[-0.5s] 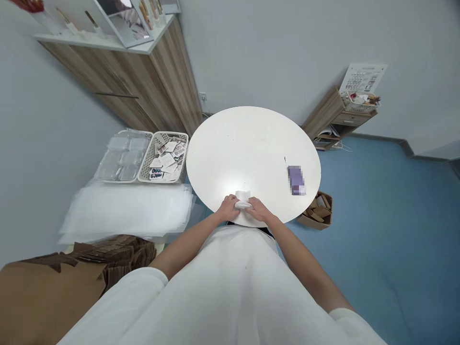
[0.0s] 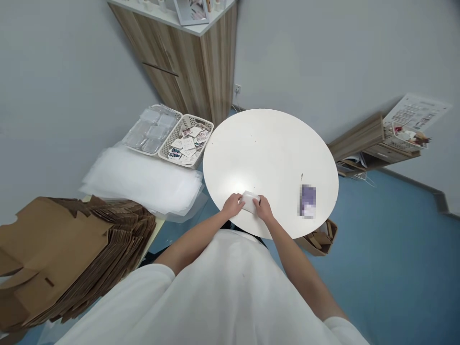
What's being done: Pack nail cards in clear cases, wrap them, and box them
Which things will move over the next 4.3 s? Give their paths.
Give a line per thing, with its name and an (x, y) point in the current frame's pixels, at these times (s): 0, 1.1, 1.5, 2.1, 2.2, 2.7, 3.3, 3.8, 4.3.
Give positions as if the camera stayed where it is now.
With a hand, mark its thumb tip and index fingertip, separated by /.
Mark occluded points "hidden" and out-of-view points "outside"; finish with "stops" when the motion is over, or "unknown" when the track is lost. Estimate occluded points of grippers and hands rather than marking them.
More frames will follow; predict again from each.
white foam-wrapped case: (249, 201) (250, 201) (242, 189) (220, 156) (219, 154) stops
brown cardboard mailer box: (43, 254) (43, 254) (43, 254) (43, 254) (43, 254) (43, 254) (43, 254) (43, 254) outside
left hand: (244, 203)/(243, 199) (244, 204)/(242, 197) (237, 195)/(234, 186) (215, 172)/(213, 157) (214, 170)/(212, 156) (216, 171)/(210, 154) (213, 202)/(202, 185) (160, 228)/(158, 216) (74, 278)/(67, 269)
right hand: (255, 199)/(255, 198) (255, 213)/(254, 205) (246, 198)/(246, 192) (218, 162)/(222, 158) (216, 160)/(221, 155) (215, 163)/(222, 155) (227, 192)/(229, 183) (186, 215)/(184, 212) (92, 258)/(84, 248)

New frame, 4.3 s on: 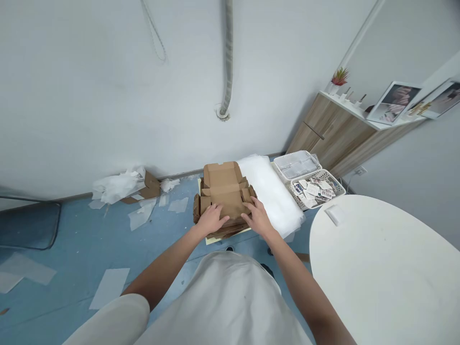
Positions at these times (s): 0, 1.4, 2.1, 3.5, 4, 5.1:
brown cardboard mailer box: (224, 195) (227, 189) hidden (366, 297) (369, 296) (364, 294)
left hand: (229, 217)/(224, 207) (222, 212)/(225, 215) (234, 210)/(224, 190) (349, 275)/(347, 263) (349, 269)/(350, 258) (347, 290)/(375, 283)
right hand: (244, 216)/(243, 206) (253, 200)/(260, 192) unknown

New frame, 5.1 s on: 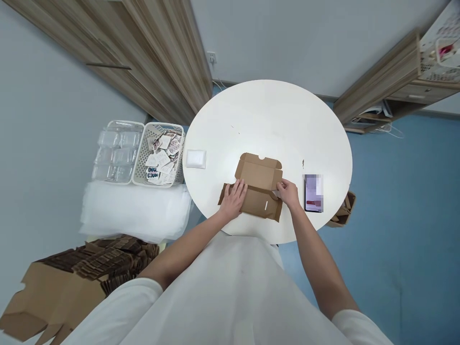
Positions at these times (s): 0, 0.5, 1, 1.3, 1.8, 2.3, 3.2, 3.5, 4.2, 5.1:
brown cardboard mailer box: (256, 190) (249, 196) (246, 197) (247, 197) (243, 199) (244, 200) (245, 197) (243, 197) (244, 197) (259, 193)
left hand: (240, 210)/(247, 186) (235, 219)/(244, 196) (216, 213)/(212, 195) (220, 208)/(219, 198) (222, 211)/(222, 204) (222, 215)/(222, 201) (227, 227)/(228, 195) (228, 227)/(228, 195) (230, 226)/(229, 195) (247, 219)/(242, 197)
right hand: (279, 184)/(275, 187) (252, 222)/(262, 196) (248, 225)/(253, 200) (246, 226)/(252, 201) (242, 232)/(246, 204) (244, 235)/(245, 205) (263, 222)/(274, 211) (258, 219)/(263, 209) (258, 217)/(259, 214) (276, 215)/(276, 209)

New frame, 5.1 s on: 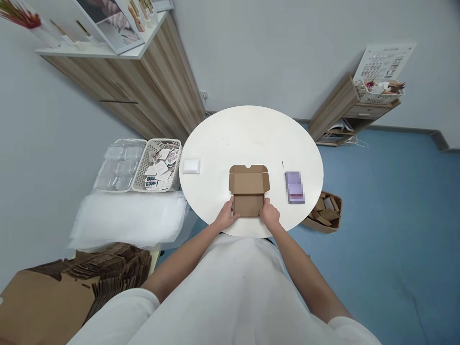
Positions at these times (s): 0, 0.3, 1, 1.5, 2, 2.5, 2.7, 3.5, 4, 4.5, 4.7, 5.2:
white foam-wrapped case: (190, 166) (190, 166) (190, 166) (190, 166) (190, 166) (190, 165) (193, 170) (242, 185) (257, 191) (257, 191) (257, 190) (250, 191)
brown cardboard mailer box: (249, 194) (254, 188) (256, 182) stops
left hand: (239, 215)/(233, 195) (245, 207)/(238, 189) (246, 204)/(241, 190) (231, 202)/(223, 191) (191, 174)/(183, 169) (190, 172)/(187, 167) (189, 175)/(190, 172) (236, 194)/(235, 182) (250, 201)/(250, 187) (250, 205)/(252, 196) (251, 205)/(251, 197) (246, 198)/(244, 189)
right hand: (265, 210)/(265, 205) (269, 203)/(269, 196) (265, 200)/(274, 190) (261, 200)/(268, 188) (204, 177)/(207, 175) (196, 169)/(201, 166) (201, 173)/(205, 171) (250, 192)/(252, 187) (264, 197)/(262, 194) (260, 200)/(259, 194) (259, 200)/(259, 194) (268, 198)/(268, 189)

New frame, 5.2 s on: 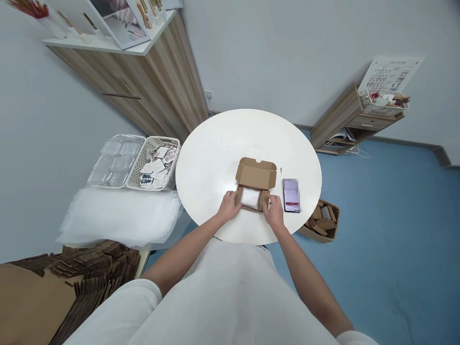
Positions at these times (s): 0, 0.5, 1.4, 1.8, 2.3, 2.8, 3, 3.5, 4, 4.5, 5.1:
brown cardboard mailer box: (255, 187) (250, 187) (248, 187) (246, 196) (246, 201) (246, 203) stops
left hand: (241, 204)/(240, 194) (233, 201)/(229, 196) (225, 168)/(235, 175) (225, 178)/(235, 185) (233, 199)/(231, 192) (232, 206)/(226, 196) (231, 209)/(229, 197) (232, 218)/(233, 203) (235, 203)/(234, 192) (235, 202)/(234, 192) (232, 202)/(229, 194)
right hand: (264, 205)/(264, 196) (261, 204)/(265, 195) (276, 172)/(260, 177) (273, 185)/(260, 189) (263, 204)/(264, 200) (262, 210)/(264, 205) (260, 212)/(263, 205) (256, 224)/(259, 207) (267, 201)/(264, 195) (266, 198)/(263, 194) (266, 205)/(266, 198)

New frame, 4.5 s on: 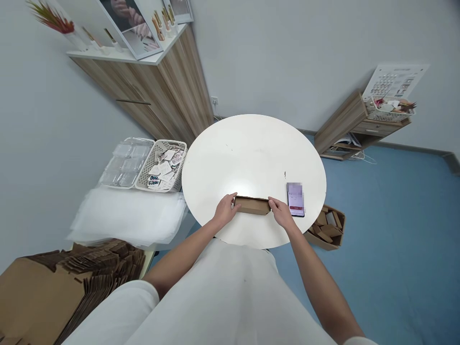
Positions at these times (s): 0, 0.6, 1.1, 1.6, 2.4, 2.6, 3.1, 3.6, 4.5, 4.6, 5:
brown cardboard mailer box: (252, 205) (252, 206) (251, 207) (245, 208) (249, 215) (248, 215) (251, 223) (294, 246) (334, 214) stops
left hand: (239, 204)/(238, 195) (236, 204)/(233, 197) (235, 208)/(235, 200) (231, 216)/(227, 205) (227, 215)/(223, 206) (225, 211)/(222, 203) (240, 216)/(237, 209) (332, 243)/(320, 232) (344, 237)/(336, 221) (323, 231)/(314, 217) (244, 240)/(240, 230)
right hand: (270, 201)/(267, 197) (270, 208)/(270, 201) (268, 212)/(267, 202) (256, 219)/(259, 209) (249, 222)/(257, 215) (250, 223)/(259, 216) (262, 228)/(265, 221) (353, 260)/(351, 255) (365, 246)/(367, 237) (345, 236)/(344, 224) (272, 233)/(270, 223)

